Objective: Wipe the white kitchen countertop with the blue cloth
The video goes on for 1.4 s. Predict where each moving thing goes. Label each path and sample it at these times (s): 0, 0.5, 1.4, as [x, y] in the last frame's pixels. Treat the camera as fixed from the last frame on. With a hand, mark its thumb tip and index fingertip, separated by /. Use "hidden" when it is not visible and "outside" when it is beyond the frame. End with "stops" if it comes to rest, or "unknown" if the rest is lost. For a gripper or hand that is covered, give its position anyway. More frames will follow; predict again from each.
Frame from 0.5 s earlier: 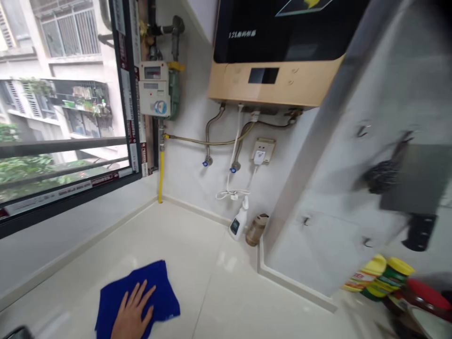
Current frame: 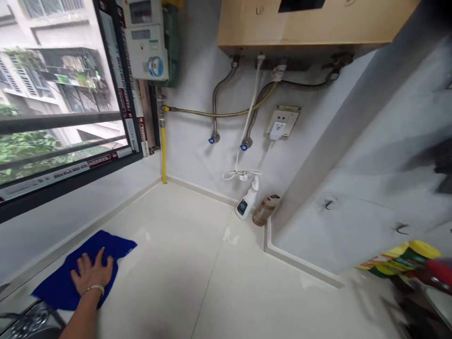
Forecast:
blue cloth: [83, 269] [132, 270] outside
left hand: [110, 255]/[102, 250] [156, 266]/[147, 254] outside

